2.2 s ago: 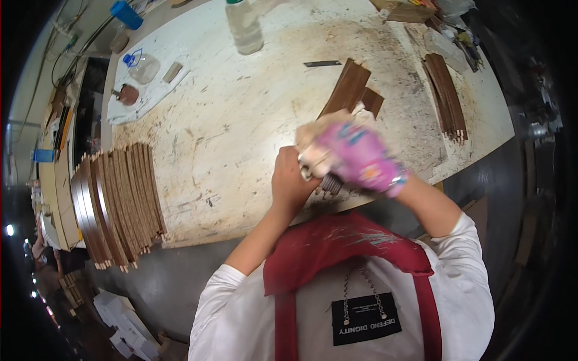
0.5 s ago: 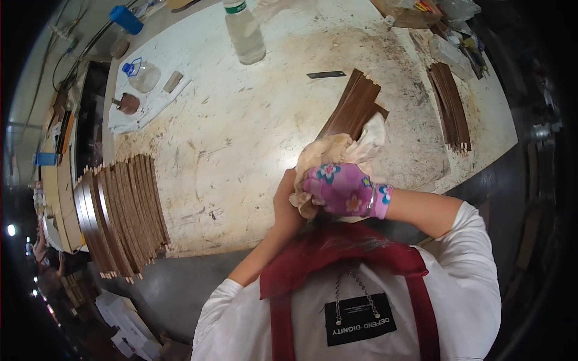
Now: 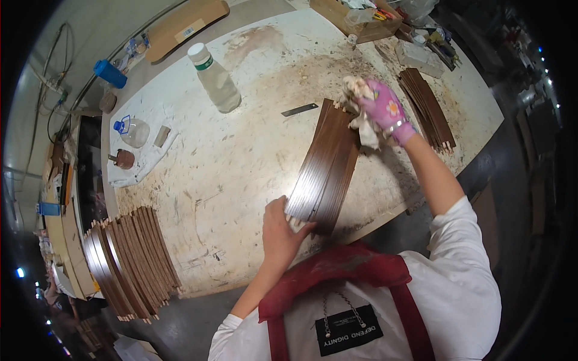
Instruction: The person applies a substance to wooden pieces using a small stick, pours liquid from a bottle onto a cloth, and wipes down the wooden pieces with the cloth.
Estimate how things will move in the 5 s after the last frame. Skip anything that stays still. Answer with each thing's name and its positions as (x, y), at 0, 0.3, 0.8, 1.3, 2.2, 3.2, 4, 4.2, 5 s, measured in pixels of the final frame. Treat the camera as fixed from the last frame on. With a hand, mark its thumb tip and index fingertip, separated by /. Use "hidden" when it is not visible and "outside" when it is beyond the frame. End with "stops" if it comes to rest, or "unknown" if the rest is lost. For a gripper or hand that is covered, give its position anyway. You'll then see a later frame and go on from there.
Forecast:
stained cream rag: (359, 108) (372, 116) (374, 120) (328, 148) (182, 215) stops
brown wooden slat with dowels: (316, 162) (328, 151) (310, 144) (255, 178) (183, 228) (174, 228) (176, 225) (175, 226) (172, 230)
left hand: (305, 221)/(283, 198) (329, 174)/(302, 138) (307, 177)/(288, 148) (267, 207)/(236, 186) (210, 244)/(186, 236) (201, 248)/(175, 238) (202, 245)/(176, 233) unknown
right hand: (355, 97)/(360, 87) (368, 108)/(372, 96) (365, 108)/(365, 98) (324, 121)/(318, 105) (148, 161)/(146, 159) (154, 186)/(154, 182) (166, 182)/(165, 180) (167, 181)/(167, 179) (145, 158)/(135, 152)

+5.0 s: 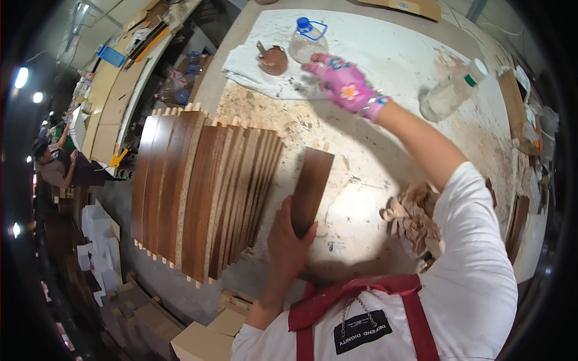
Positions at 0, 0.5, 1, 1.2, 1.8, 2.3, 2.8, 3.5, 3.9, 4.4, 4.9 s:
stained cream rag: (414, 219) (439, 241) (501, 236) (512, 257) (507, 286) (484, 279) (395, 360) (441, 332) (467, 306) (472, 277) (483, 250)
brown wooden slat with dowels: (310, 192) (350, 199) (395, 245) (407, 249) (392, 260) (402, 247) (374, 219) (194, 193) (197, 195) hidden hidden
left hand: (314, 226)/(288, 199) (343, 237)/(324, 200) (377, 276)/(375, 246) (385, 280)/(384, 250) (377, 252)/(411, 251) (398, 225)/(421, 242) (353, 204)/(386, 204) (218, 196)/(187, 178) (213, 197)/(178, 178) (420, 263)/(424, 233) (426, 254)/(431, 231)
right hand: (320, 85)/(311, 69) (424, 201)/(419, 180) (490, 168)/(492, 146) (509, 197)/(513, 177) (504, 226)/(514, 207) (458, 219)/(462, 206) (399, 322)/(384, 321) (439, 289)/(436, 266) (486, 266)/(491, 239) (470, 260)/(480, 248) (447, 245)/(450, 234)

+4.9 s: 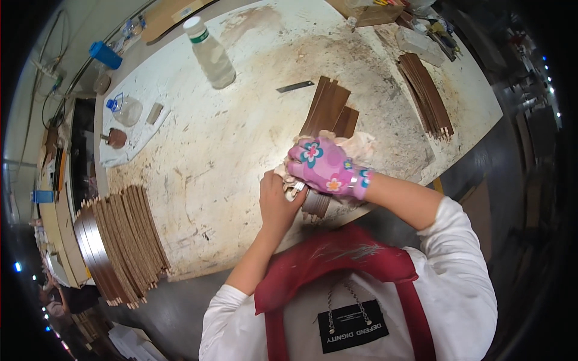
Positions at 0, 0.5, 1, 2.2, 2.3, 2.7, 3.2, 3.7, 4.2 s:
stained cream rag: (325, 149) (329, 113) (333, 92) (313, 105) (300, 122) (351, 84) (406, 106) (373, 152) (365, 118)
brown wooden slat with dowels: (321, 126) (321, 126) (319, 131) (298, 125) (299, 132) (284, 157) (311, 138) (308, 147) (308, 147)
left hand: (305, 189)/(288, 168) (304, 195)/(286, 173) (315, 173)/(302, 137) (273, 146)/(301, 143) (272, 154)/(301, 148) (262, 174)/(280, 159) (303, 160)/(297, 142) (341, 138)/(348, 134) (216, 81)/(198, 72)
right hand: (306, 169)/(303, 158) (324, 104)/(326, 101) (333, 93)/(330, 86) (317, 126)/(314, 109) (304, 125)/(299, 109) (351, 54)/(352, 53) (433, 90)/(428, 84) (393, 135)/(381, 129) (379, 132)/(373, 128)

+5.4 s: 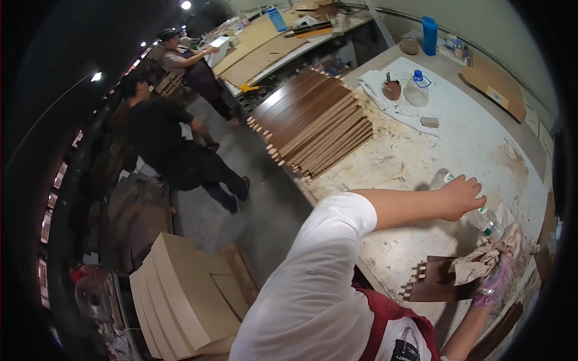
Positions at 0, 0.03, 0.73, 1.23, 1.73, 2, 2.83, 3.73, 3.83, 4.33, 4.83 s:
stained cream rag: (486, 255) (482, 254) (464, 299) (455, 296) (457, 299) (468, 279) (505, 302) (488, 298) (493, 301) (478, 252) (471, 260)
clear bottle with green label: (468, 206) (466, 206) (497, 270) (500, 261) (497, 257) (491, 229) (477, 153) (478, 153) stops
left hand: (463, 210)/(480, 197) (460, 212)/(478, 201) (475, 237)/(493, 249) (477, 239)/(492, 251) (476, 237)/(490, 249) (470, 211)/(489, 212) (477, 168)/(473, 139) (479, 164)/(463, 134) (473, 179)/(461, 146) (429, 276)/(447, 253) (430, 278)/(446, 256)
right hand: (501, 249)/(498, 240) (496, 253)/(494, 243) (476, 301)/(473, 288) (468, 299)/(464, 288) (470, 298)/(466, 288) (484, 271)/(480, 263) (507, 319)/(512, 302) (494, 314)/(497, 300) (498, 317)/(501, 302) (477, 270)/(479, 261) (483, 262)/(486, 257)

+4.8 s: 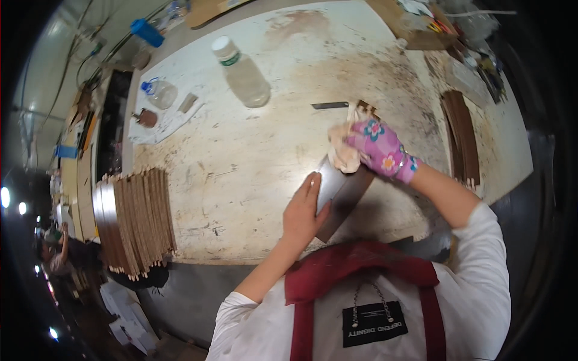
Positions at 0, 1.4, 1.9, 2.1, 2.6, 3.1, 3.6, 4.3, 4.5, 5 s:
stained cream rag: (346, 144) (299, 216) (396, 117) (299, 232) (352, 169) (352, 165) (431, 159) (371, 160) (379, 145) (344, 191)
brown wooden slat with dowels: (332, 171) (333, 157) (319, 167) (304, 163) (91, 231) (97, 230) hidden hidden hidden hidden
left hand: (327, 203)/(316, 175) (288, 188)/(310, 181) (281, 192)/(317, 185) (286, 200)/(310, 193) (112, 256)/(104, 247) (107, 242)/(99, 236) (278, 242)/(258, 215) (325, 232)/(312, 216) stops
right hand: (360, 131)/(357, 123) (323, 210)/(318, 200) (409, 125)/(400, 103) (335, 226)/(316, 218) (364, 173)/(357, 148) (366, 171)/(358, 148) (441, 151)/(443, 143) (370, 171)/(366, 164) (377, 161)/(378, 156) (359, 188)/(357, 178)

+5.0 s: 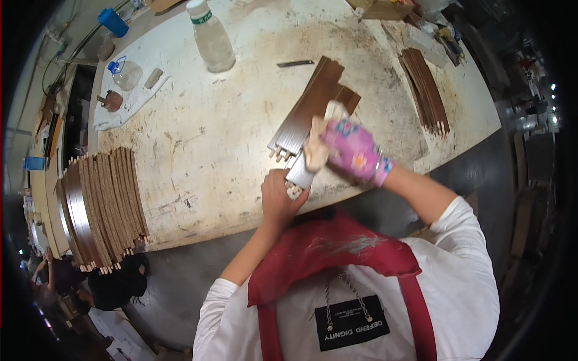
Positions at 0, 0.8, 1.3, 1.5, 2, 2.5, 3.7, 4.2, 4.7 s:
stained cream rag: (319, 140) (343, 104) (307, 158) (334, 104) (320, 119) (378, 95) (385, 106) (313, 146) (315, 132)
brown wooden slat with dowels: (322, 140) (322, 140) (322, 140) (322, 140) (322, 140) (322, 140) (330, 138) (332, 130) (316, 140)
left hand: (305, 190)/(289, 172) (309, 187)/(291, 168) (306, 189)/(289, 170) (306, 188)/(290, 171) (306, 190)/(292, 173) (308, 190)/(292, 171) (310, 188)/(289, 162) (280, 174)/(297, 174) (276, 176)/(296, 174)
right hand: (333, 134)/(331, 125) (342, 118)/(340, 110) (322, 148)/(320, 136) (336, 121)/(337, 113) (331, 125)/(326, 112) (370, 89)/(372, 83) (376, 88)/(380, 82) (333, 161)/(328, 150) (324, 155)/(321, 141)

